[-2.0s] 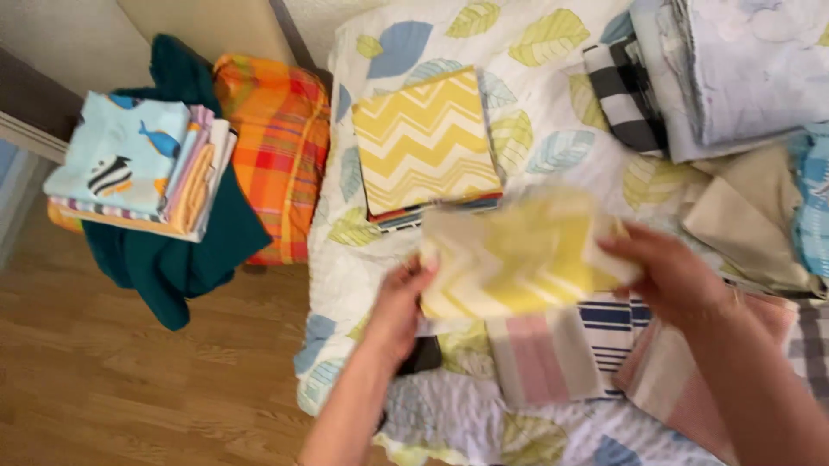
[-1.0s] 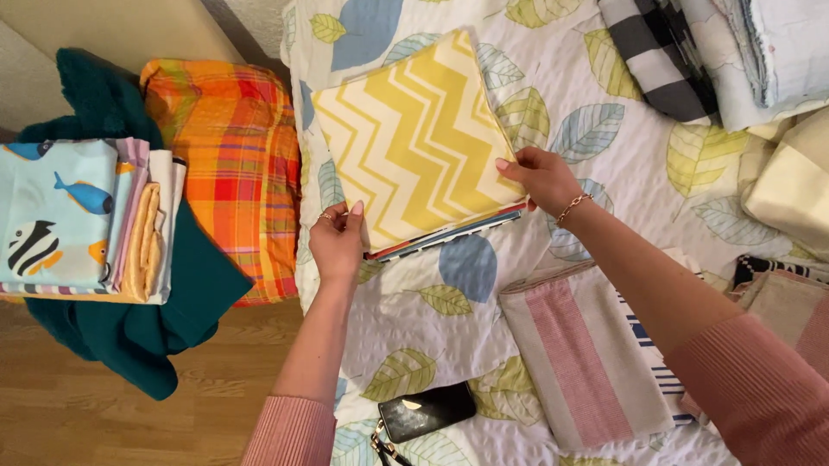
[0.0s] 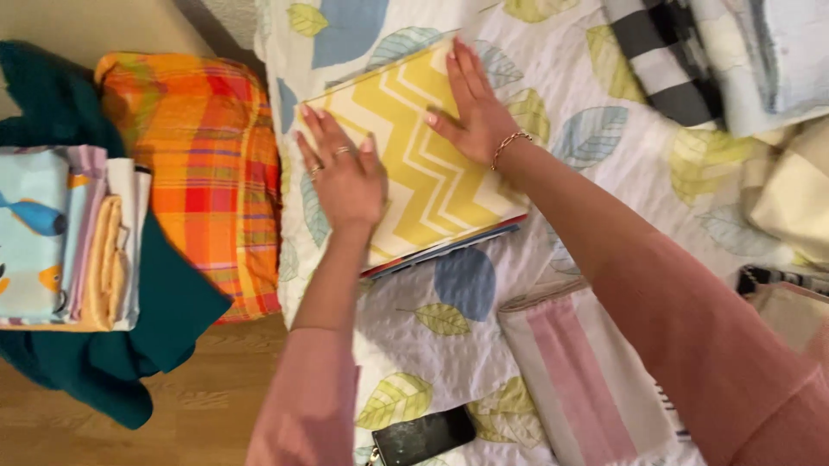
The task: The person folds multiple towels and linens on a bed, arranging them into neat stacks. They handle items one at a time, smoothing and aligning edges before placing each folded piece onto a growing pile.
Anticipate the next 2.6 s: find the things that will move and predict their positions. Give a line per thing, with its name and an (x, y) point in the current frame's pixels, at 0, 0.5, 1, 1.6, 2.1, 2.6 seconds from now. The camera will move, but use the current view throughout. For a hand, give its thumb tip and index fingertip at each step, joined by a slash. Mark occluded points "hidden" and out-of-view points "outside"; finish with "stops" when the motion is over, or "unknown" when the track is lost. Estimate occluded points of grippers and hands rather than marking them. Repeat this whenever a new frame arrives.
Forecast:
yellow chevron cloth: (412, 158) (432, 194) stops
pink and cream striped cloth: (586, 375) (555, 392) (551, 373) (475, 399) (478, 424) (563, 389)
left hand: (365, 138)/(319, 113) (536, 420)/(531, 401) (650, 447)/(574, 387) (438, 457)/(426, 444) outside outside/(544, 446)
right hand: (432, 113)/(451, 51) (610, 411)/(632, 384) outside outside (573, 460)/(568, 430) outside/(648, 421)

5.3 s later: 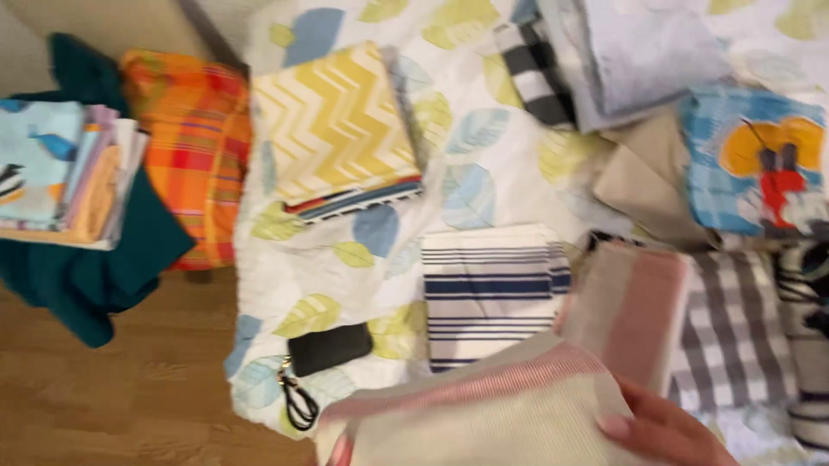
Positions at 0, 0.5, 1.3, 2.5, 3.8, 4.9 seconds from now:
pink and cream striped cloth: (479, 414) (299, 64) (320, 98) (342, 106) (337, 121) (337, 121)
pink and cream striped cloth: (627, 317) (627, 317) (627, 317) (627, 317) (619, 306) (507, 333)
left hand: (349, 416)/(336, 415) (229, 105)/(234, 103) (279, 153)/(265, 149) (328, 137)/(299, 116) (667, 407)/(679, 393) outside/(477, 462)
right hand: (606, 419)/(562, 372) (404, 70)/(405, 49) (407, 119)/(418, 109) (377, 130)/(385, 91) (647, 380)/(633, 365) (617, 446)/(599, 428)

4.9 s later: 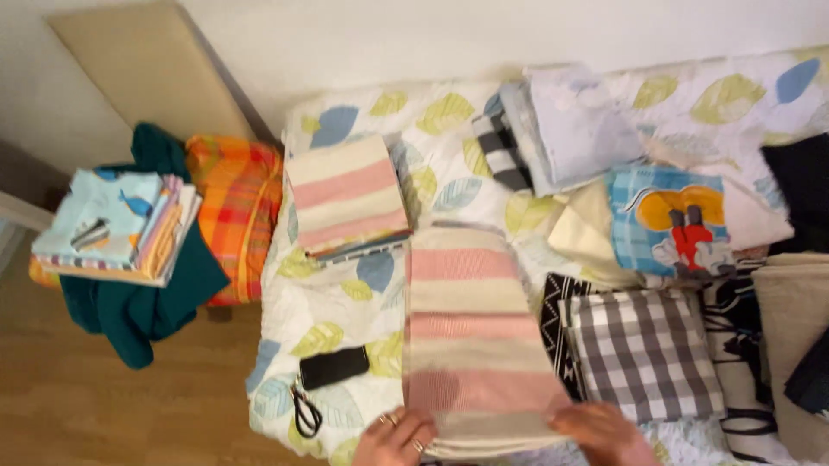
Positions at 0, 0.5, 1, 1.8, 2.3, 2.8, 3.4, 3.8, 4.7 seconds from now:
pink and cream striped cloth: (473, 343) (477, 313) (465, 325) (465, 319) (469, 323) (471, 324) (469, 325) (477, 327) (389, 188)
left hand: (437, 443)/(436, 433) (410, 314)/(419, 319) (413, 347)/(414, 366) (456, 333)/(446, 307) (404, 296)/(401, 288) (411, 277)/(409, 281) (425, 355)/(416, 359) (428, 349)/(424, 353) (316, 205)/(319, 207)
right hand: (569, 449)/(557, 436) (545, 347)/(545, 328) (521, 349)/(532, 376) (454, 345)/(454, 314) (449, 381)/(439, 351) (429, 380)/(407, 359) (529, 381)/(529, 393) (540, 378)/(542, 380) (443, 193)/(445, 179)

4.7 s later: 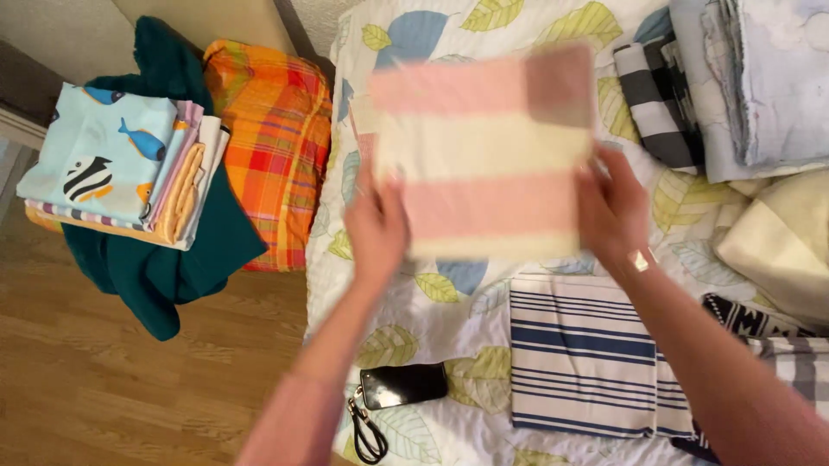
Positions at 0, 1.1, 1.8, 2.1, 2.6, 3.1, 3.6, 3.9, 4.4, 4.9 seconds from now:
pink and cream striped cloth: (482, 153) (429, 120) (426, 109) (431, 111) (431, 114) (428, 115) (428, 113) (429, 120) (429, 119) (425, 112)
left hand: (393, 183)/(395, 183) (355, 146)/(342, 161) (379, 173)/(382, 193) (396, 183)/(398, 187) (391, 175)/(390, 178) (391, 188)/(386, 186) (384, 173)/(373, 179) (385, 187)/(367, 195) (386, 191)/(356, 183) (418, 91)/(398, 53)
right hand: (581, 174)/(585, 152) (519, 114)/(535, 121) (501, 150)/(505, 162) (492, 164)/(494, 169) (496, 157)/(503, 162) (497, 172)/(502, 159) (498, 162)/(505, 164) (507, 162)/(520, 170) (510, 163)/(529, 168) (422, 87)/(433, 44)

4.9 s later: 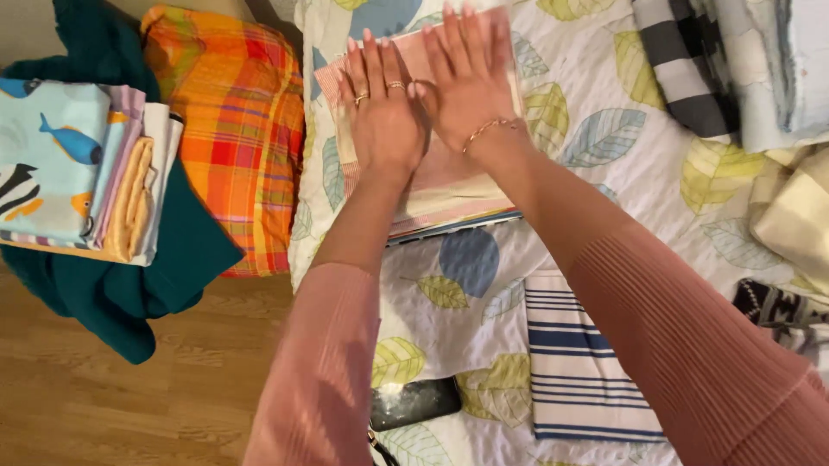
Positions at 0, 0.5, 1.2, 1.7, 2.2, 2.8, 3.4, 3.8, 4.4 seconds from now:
pink and cream striped cloth: (425, 116) (437, 132) (437, 152) stops
left hand: (415, 89)/(387, 42) (430, 134)/(398, 88) (453, 379)/(443, 357) (493, 396)/(464, 382) (576, 447)/(568, 434) (715, 448)/(707, 423) outside outside outside
right hand: (420, 85)/(429, 29) (450, 122)/(483, 63) (604, 352)/(618, 320) outside/(817, 454) outside outside outside outside outside

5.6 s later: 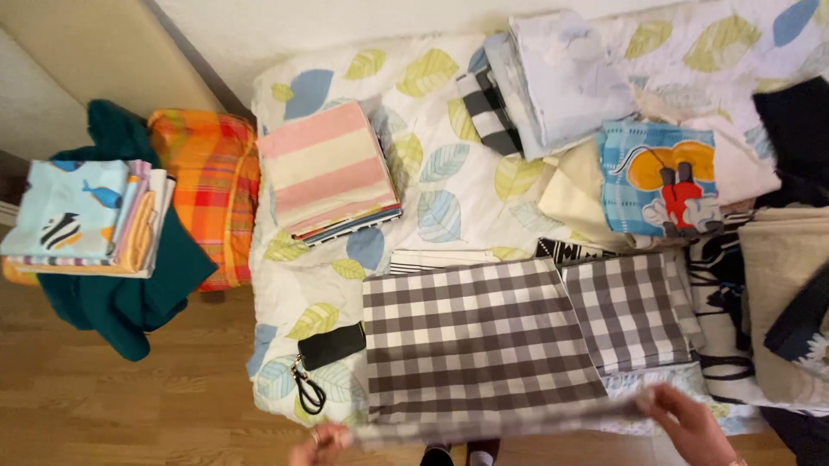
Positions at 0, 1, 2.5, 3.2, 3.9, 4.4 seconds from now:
gray and white checked cloth: (479, 349) (470, 315) (484, 319) (474, 231) (461, 305) (466, 306)
right hand: (643, 405)/(643, 397) (567, 262)/(585, 265) (497, 374)/(498, 381) (537, 285)/(534, 297) (514, 330)/(524, 335) (510, 260)/(515, 252)

